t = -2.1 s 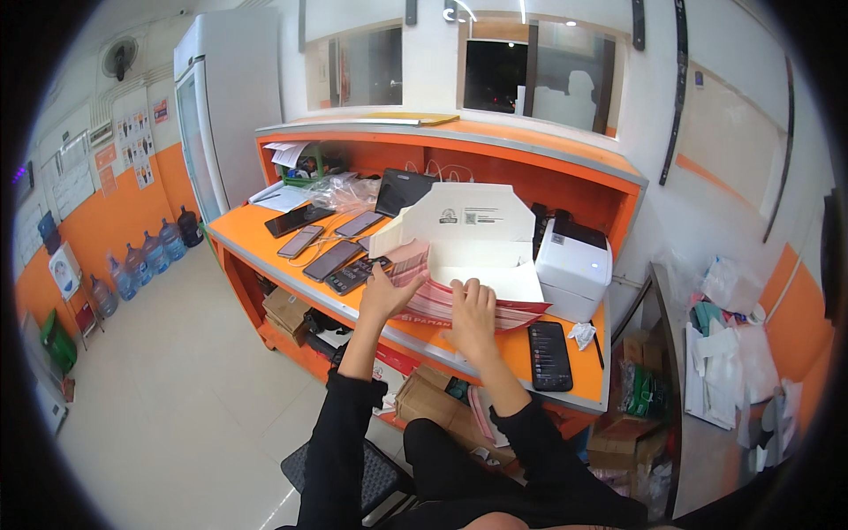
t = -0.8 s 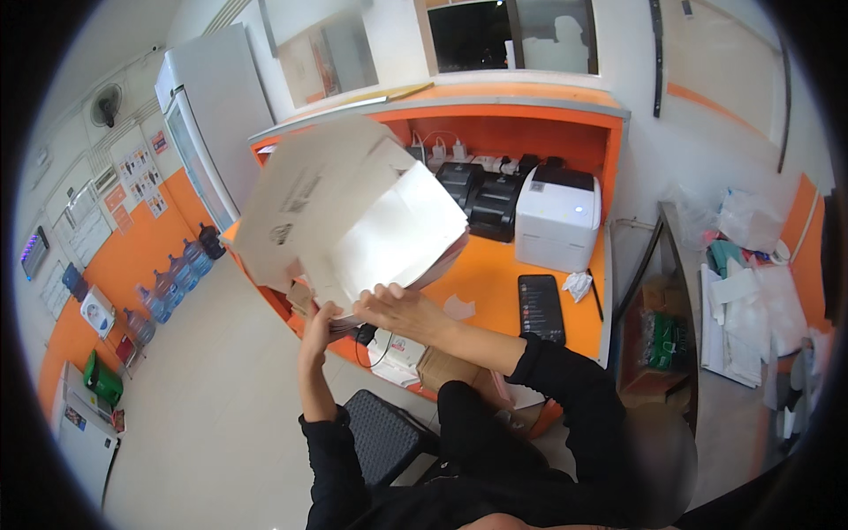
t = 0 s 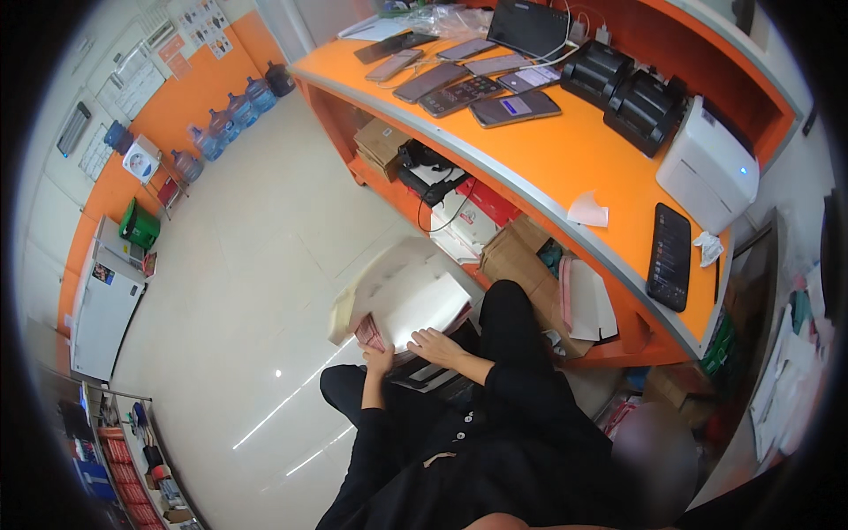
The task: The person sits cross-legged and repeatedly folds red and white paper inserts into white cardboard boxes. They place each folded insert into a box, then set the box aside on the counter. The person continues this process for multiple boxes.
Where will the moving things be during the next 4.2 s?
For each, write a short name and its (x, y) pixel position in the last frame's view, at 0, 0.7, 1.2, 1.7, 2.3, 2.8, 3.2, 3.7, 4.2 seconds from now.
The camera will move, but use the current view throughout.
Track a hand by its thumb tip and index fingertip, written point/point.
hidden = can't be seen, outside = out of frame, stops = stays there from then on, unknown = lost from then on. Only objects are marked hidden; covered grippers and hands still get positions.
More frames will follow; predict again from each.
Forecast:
black smartphone: (669, 257) (669, 257) (669, 257) (669, 257) (669, 257) (669, 257) (643, 222) (619, 199) (619, 199)
left hand: (387, 347)/(354, 340) (392, 345)/(355, 333) (384, 338)/(354, 343) (382, 332)/(342, 335) (405, 293)/(372, 286) (522, 293)/(494, 247) (554, 308)/(537, 260) (542, 292)/(528, 245) (537, 296)/(521, 255)
right hand: (419, 352)/(411, 341) (453, 308)/(451, 309) (448, 311)/(456, 295) (550, 292)/(546, 269) (738, 197)/(753, 178) (672, 272)/(691, 281) (612, 255)/(675, 200) (711, 205)/(733, 215) (705, 208)/(719, 208)

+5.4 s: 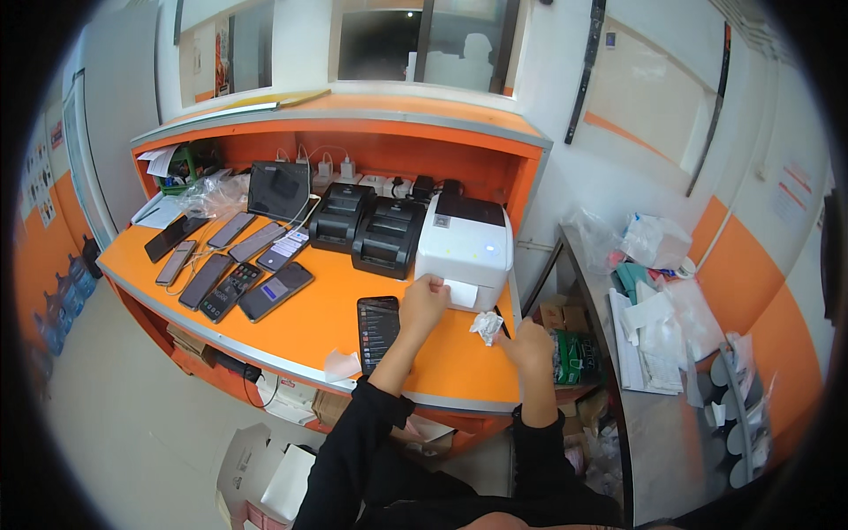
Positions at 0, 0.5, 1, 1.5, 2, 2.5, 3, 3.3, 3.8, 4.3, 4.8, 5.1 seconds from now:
thin black pen: (505, 330) (514, 345) (505, 292) (486, 307) (483, 306) (488, 304) (493, 305) (515, 294) (484, 342) (478, 337) stops
left hand: (448, 289)/(439, 285) (459, 292)/(454, 294) (461, 287)/(461, 286) (455, 285)/(452, 290) (456, 284)/(453, 288) (456, 284)/(453, 288) (457, 284)/(454, 289) (453, 286)/(450, 289) (451, 283)/(453, 281) stops
right hand: (497, 337)/(512, 329) (517, 352)/(523, 346) (472, 276)/(481, 284) (465, 280)/(475, 291) (464, 283)/(473, 291) (469, 277)/(479, 289) (469, 278)/(478, 290) (476, 305)/(494, 312) (484, 332)/(493, 321) (460, 278)/(461, 272) stops

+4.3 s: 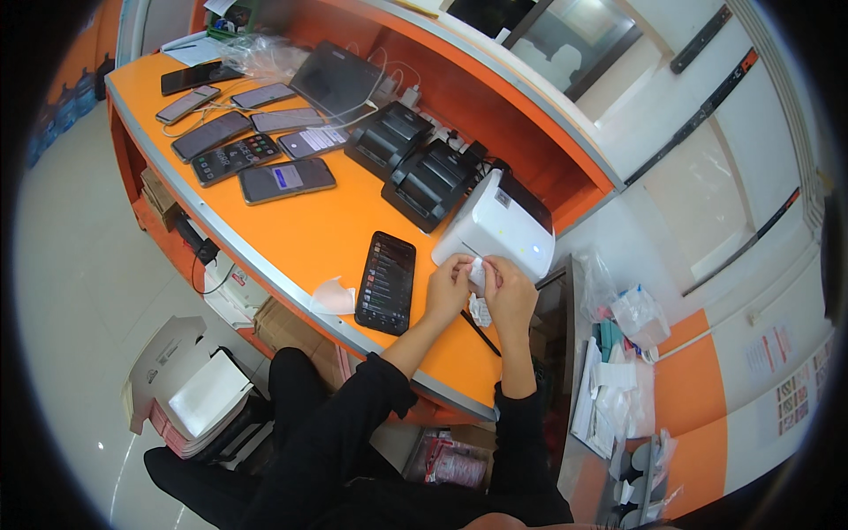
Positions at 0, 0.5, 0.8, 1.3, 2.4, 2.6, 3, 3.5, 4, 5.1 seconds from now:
small white sticker label: (477, 273) (476, 275) (477, 272) (476, 271) (233, 433) (190, 453) (171, 439) (172, 415) (154, 374) (154, 352)
left hand: (472, 265)/(475, 262) (469, 268)/(474, 260) (469, 266)/(474, 259) (468, 265)/(473, 258) (233, 461)/(203, 444) (205, 460)/(191, 456) (165, 449)/(167, 445) (168, 429)/(165, 424) (151, 432)/(130, 427) (144, 358)/(143, 353)
right hand: (487, 265)/(489, 260) (486, 266)/(486, 263) (487, 264)/(489, 262) (487, 267)/(486, 261) (242, 426)/(234, 417) (201, 444)/(187, 435) (179, 423)/(166, 403) (176, 410)/(177, 403) (166, 372)/(167, 367) (168, 356)/(159, 338)

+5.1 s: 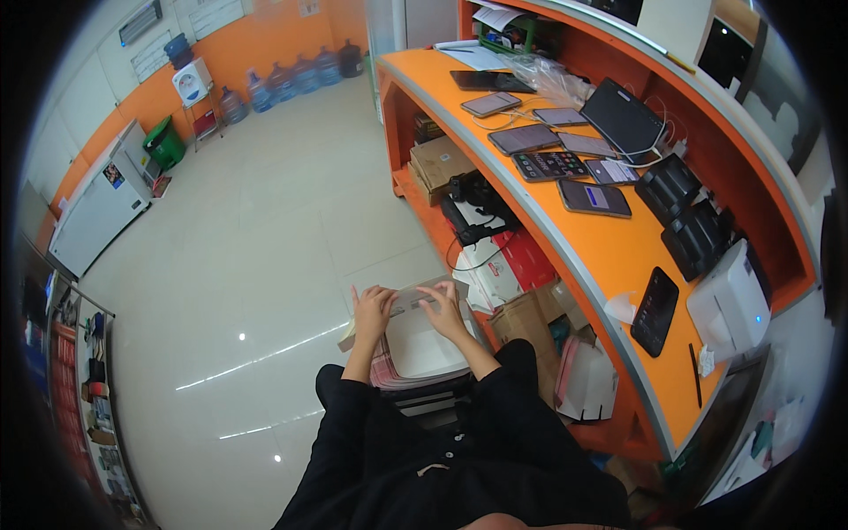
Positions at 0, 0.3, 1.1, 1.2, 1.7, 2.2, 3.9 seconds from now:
stack of red and white cardboard boxes: (415, 337) (415, 337) (420, 342) (419, 342) (419, 363) (433, 372) (543, 345)
left hand: (396, 296)/(395, 292) (393, 297)/(393, 292) (393, 367)/(361, 359) (389, 370)/(362, 359) (374, 379)/(358, 364) (382, 383)/(377, 365) (396, 384)/(398, 383)
right hand: (421, 304)/(421, 287) (417, 293)/(418, 279) (461, 358)/(471, 358) (462, 362)/(469, 364) (453, 369)/(450, 373) (466, 398)/(461, 389) (536, 347)/(532, 343)

